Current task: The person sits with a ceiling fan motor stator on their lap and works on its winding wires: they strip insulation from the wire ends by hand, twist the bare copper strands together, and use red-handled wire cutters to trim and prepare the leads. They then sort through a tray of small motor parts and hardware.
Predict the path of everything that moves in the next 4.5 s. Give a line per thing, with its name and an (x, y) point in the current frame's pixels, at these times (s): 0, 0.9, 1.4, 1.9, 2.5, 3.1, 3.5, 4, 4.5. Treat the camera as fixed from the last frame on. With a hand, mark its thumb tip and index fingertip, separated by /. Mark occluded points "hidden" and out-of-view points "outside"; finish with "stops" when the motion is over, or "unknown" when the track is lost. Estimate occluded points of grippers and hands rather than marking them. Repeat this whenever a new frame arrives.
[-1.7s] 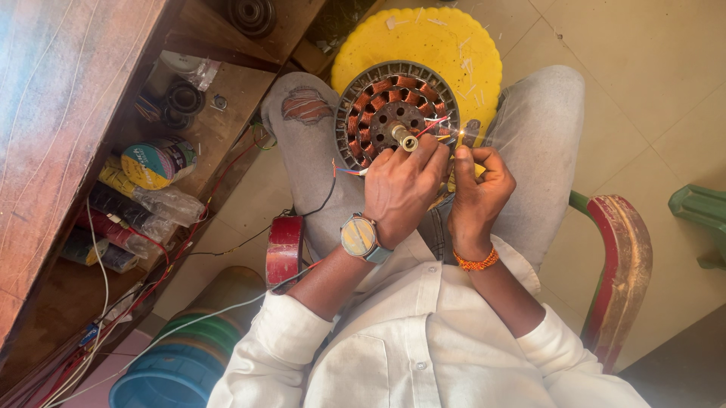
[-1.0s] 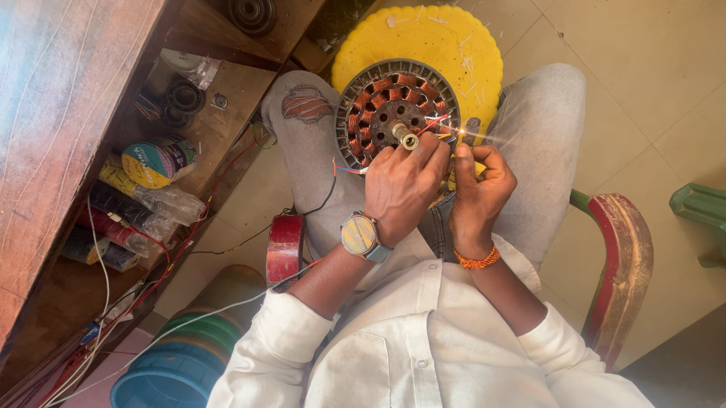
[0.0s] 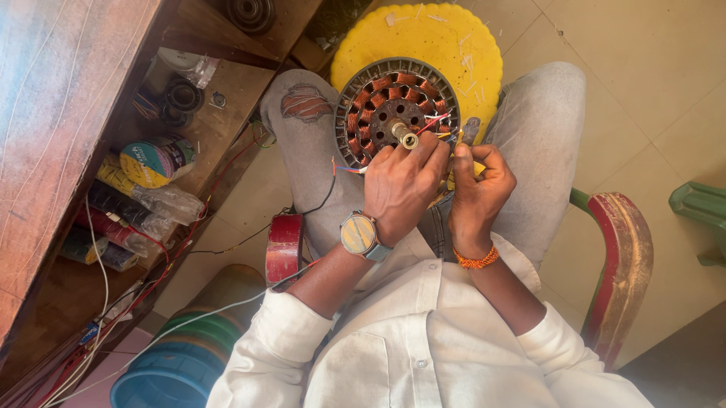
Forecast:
yellow-taped soldering tool with cord: (467, 155) (463, 181) (453, 174) (464, 166) (457, 158) stops
left hand: (442, 167)/(441, 155) (435, 155)/(433, 145) (425, 148)/(427, 137) (432, 158)/(429, 154) (437, 165)/(434, 156) stops
right hand: (460, 149)/(458, 157) (473, 173)/(462, 170) (460, 170)/(449, 164) (458, 159)/(457, 160) (451, 156)/(454, 156) stops

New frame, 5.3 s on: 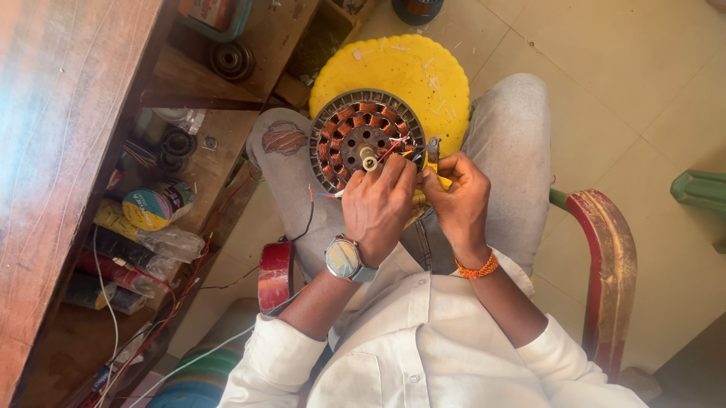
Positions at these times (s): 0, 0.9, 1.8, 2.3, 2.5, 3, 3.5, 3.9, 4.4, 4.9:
yellow-taped soldering tool with cord: (431, 171) (437, 189) outside outside outside outside hidden hidden hidden hidden
left hand: (412, 182)/(409, 172) (402, 205)/(388, 181) outside (277, 223)/(280, 208) (354, 236)/(357, 222) (408, 233)/(382, 248) (349, 188)/(327, 202) (334, 194)/(319, 208) (324, 181)/(313, 199) (301, 177)/(295, 199)
right hand: (425, 171)/(429, 172) (430, 183)/(428, 182) (439, 234)/(429, 235) (606, 173)/(600, 169) (581, 169)/(576, 165) (576, 173)/(571, 170) (523, 159)/(522, 151) (433, 128)/(427, 115) (434, 127)/(432, 120) (438, 119)/(444, 113)

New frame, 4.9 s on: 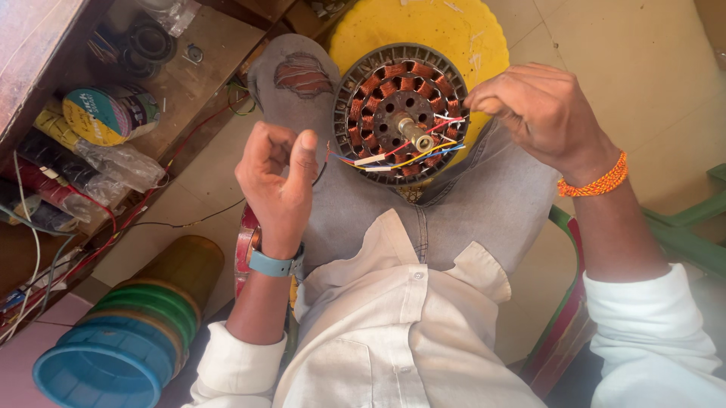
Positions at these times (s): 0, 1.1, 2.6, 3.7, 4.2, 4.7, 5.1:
left hand: (309, 132)/(294, 155) (291, 121)/(284, 142) (289, 120)/(280, 141) (292, 124)/(286, 147) (294, 98)/(288, 118) (260, 100)/(258, 119) (306, 80)/(289, 71)
right hand: (477, 106)/(485, 102) (474, 130)/(480, 120) (467, 121)/(486, 122) (492, 124)/(495, 126) (533, 104)/(536, 101) (577, 99)/(563, 110) (546, 113)/(537, 116)

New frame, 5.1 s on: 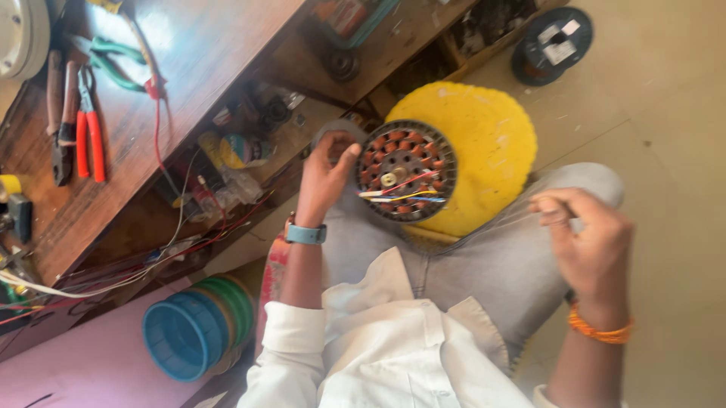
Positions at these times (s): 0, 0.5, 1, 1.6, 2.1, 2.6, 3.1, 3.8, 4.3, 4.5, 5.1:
yellow-taped soldering tool with cord: (110, 5) (110, 5) (110, 5) (110, 5) (110, 5) outside (86, 2) (86, 2) hidden hidden hidden
red-handled wire cutters: (87, 116) (87, 116) (87, 116) (87, 116) (87, 116) (87, 116) (83, 112) (128, 113) (401, 214) (456, 275) (454, 291)
copper-wound fan motor stator: (405, 171) (402, 171) (400, 173) (418, 162) (401, 168) (404, 170) hidden hidden (364, 189) stops
left hand: (357, 146)/(351, 140) (382, 147)/(375, 124) (390, 155)/(381, 122) (406, 139)/(395, 117) (374, 123)/(368, 112) (372, 130)/(375, 111) (375, 135)/(374, 115) (327, 107)/(339, 95) (390, 252)/(413, 244) (442, 286)/(454, 305) (426, 291)/(432, 318)
right hand: (546, 197)/(543, 199) (540, 196)/(534, 196) (565, 165)/(564, 167) (501, 158)/(499, 152) (200, 15)/(219, 21) outside (128, 143)/(96, 122) (147, 114)/(146, 84) (403, 251)/(430, 188) (468, 279)/(477, 242) (446, 317)/(440, 254)

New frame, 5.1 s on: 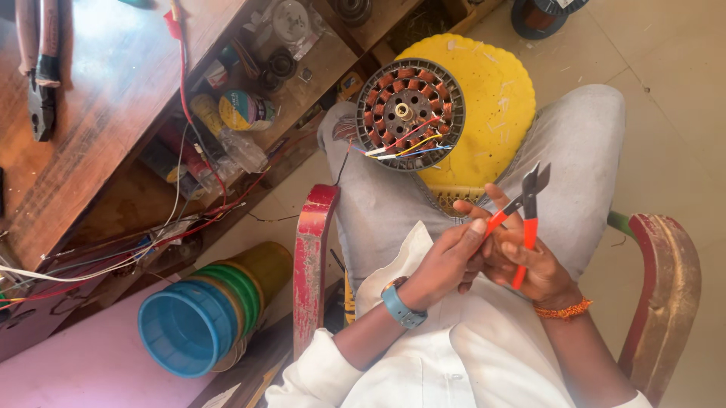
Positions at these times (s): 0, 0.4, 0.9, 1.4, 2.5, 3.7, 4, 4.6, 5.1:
red-handled wire cutters: (521, 212) (556, 178) (497, 185) (494, 189) (481, 193) (483, 196) (481, 194) (506, 194) (504, 187)
left hand: (481, 223)/(487, 253) (435, 161)/(431, 151) (460, 160)/(460, 149) (455, 160)/(462, 146) (456, 161)/(454, 150) (455, 164)/(456, 153) (456, 166)/(456, 154) (454, 165)/(456, 156) (440, 152)/(442, 139)
right hand: (510, 244)/(487, 188) (547, 198)/(527, 164) (481, 198)/(489, 168) (480, 201)/(486, 173) (475, 204)/(488, 164) (477, 201)/(489, 178) (475, 202)/(490, 175) (482, 198)/(492, 187) (501, 184)/(480, 190)

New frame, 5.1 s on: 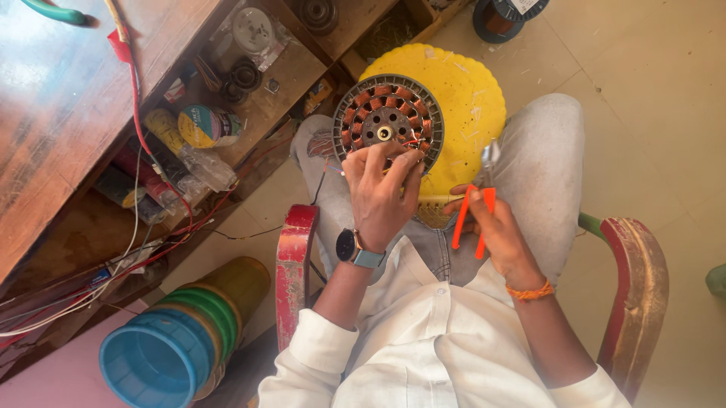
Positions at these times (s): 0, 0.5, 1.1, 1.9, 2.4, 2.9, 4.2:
red-handled wire cutters: (480, 195) (491, 191) (497, 192) (505, 193) (483, 195) (476, 197) outside
left hand: (417, 165)/(419, 154) (413, 166)/(423, 158) (413, 168)/(413, 154) (486, 212)/(496, 241) (474, 209)/(513, 245) (467, 196)/(466, 236) (475, 188)/(463, 182)
right hand: (476, 192)/(456, 197) (473, 196)/(468, 190) (475, 205)/(467, 189) (539, 190)/(513, 174) (507, 187)/(496, 156) (509, 184)/(496, 151) outside

